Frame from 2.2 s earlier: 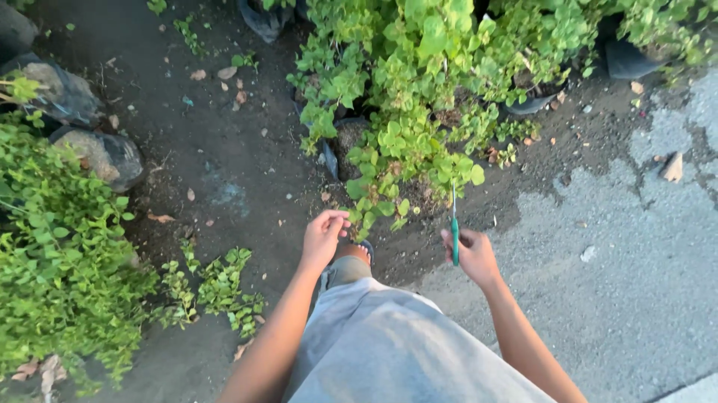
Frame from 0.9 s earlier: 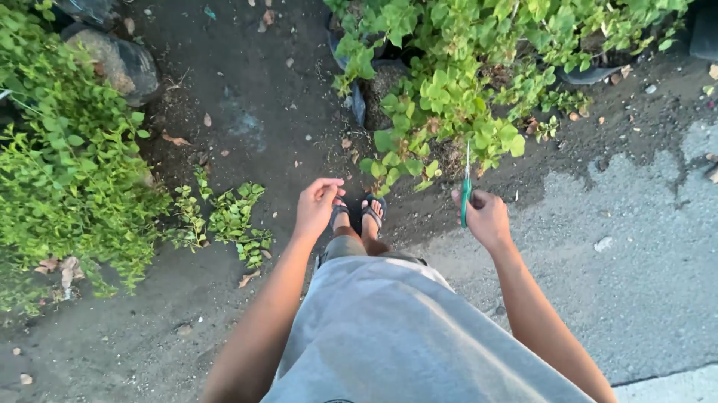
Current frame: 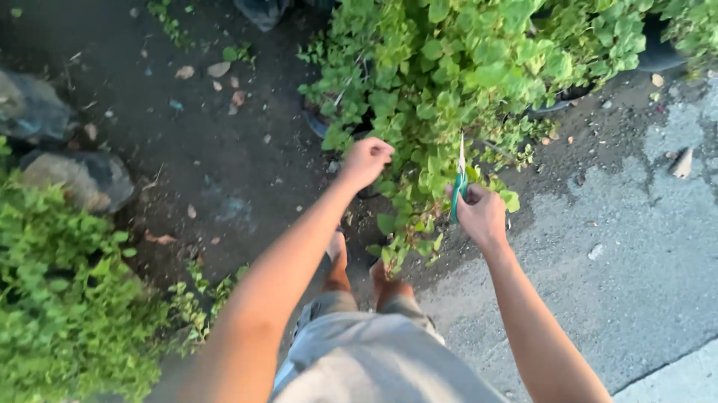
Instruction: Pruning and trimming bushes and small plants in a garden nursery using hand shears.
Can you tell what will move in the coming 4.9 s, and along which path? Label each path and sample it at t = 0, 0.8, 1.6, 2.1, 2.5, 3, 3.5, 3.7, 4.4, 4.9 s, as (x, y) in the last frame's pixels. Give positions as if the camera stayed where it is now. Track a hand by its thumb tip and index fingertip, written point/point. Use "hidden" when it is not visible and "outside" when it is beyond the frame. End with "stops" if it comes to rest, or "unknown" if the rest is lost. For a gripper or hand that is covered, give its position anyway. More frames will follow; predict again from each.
green-handled scissors: (460, 179) (471, 128) (424, 133) (425, 166) (416, 151) (401, 147) (403, 185) (387, 210) (374, 174) (368, 176)
left hand: (388, 149)/(391, 149) (422, 137)/(422, 143) (360, 147)/(359, 151) (317, 163)/(320, 165) (386, 155)/(380, 158) (365, 150)/(369, 159) (314, 170)/(322, 175) (323, 167)/(322, 163) (344, 190)/(341, 191) (337, 190)/(333, 192)
right hand: (449, 188)/(464, 204) (465, 131)/(489, 148) (413, 139)/(427, 158) (421, 164)/(420, 189) (408, 147)/(416, 175) (390, 149)/(408, 168) (395, 190)/(402, 209) (381, 212)/(390, 230) (362, 176)/(385, 188) (359, 181)/(372, 190)

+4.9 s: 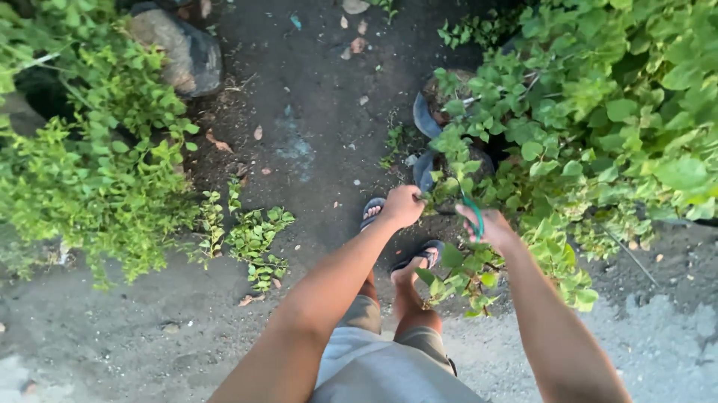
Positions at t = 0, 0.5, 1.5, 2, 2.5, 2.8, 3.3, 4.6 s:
green-handled scissors: (469, 207) (512, 295) (297, 343) (183, 358) (63, 340) (25, 326) (9, 369) outside
left hand: (425, 201)/(419, 200) (480, 237)/(477, 221) (184, 359)/(193, 352) (122, 359)/(131, 352) (68, 365)/(77, 358) outside/(9, 342) outside outside
right hand: (458, 207)/(463, 221) (500, 295)/(488, 306) (287, 351)/(306, 356) (174, 374)/(204, 374) (63, 360)/(97, 340) (22, 345)/(53, 346) outside/(30, 390) outside

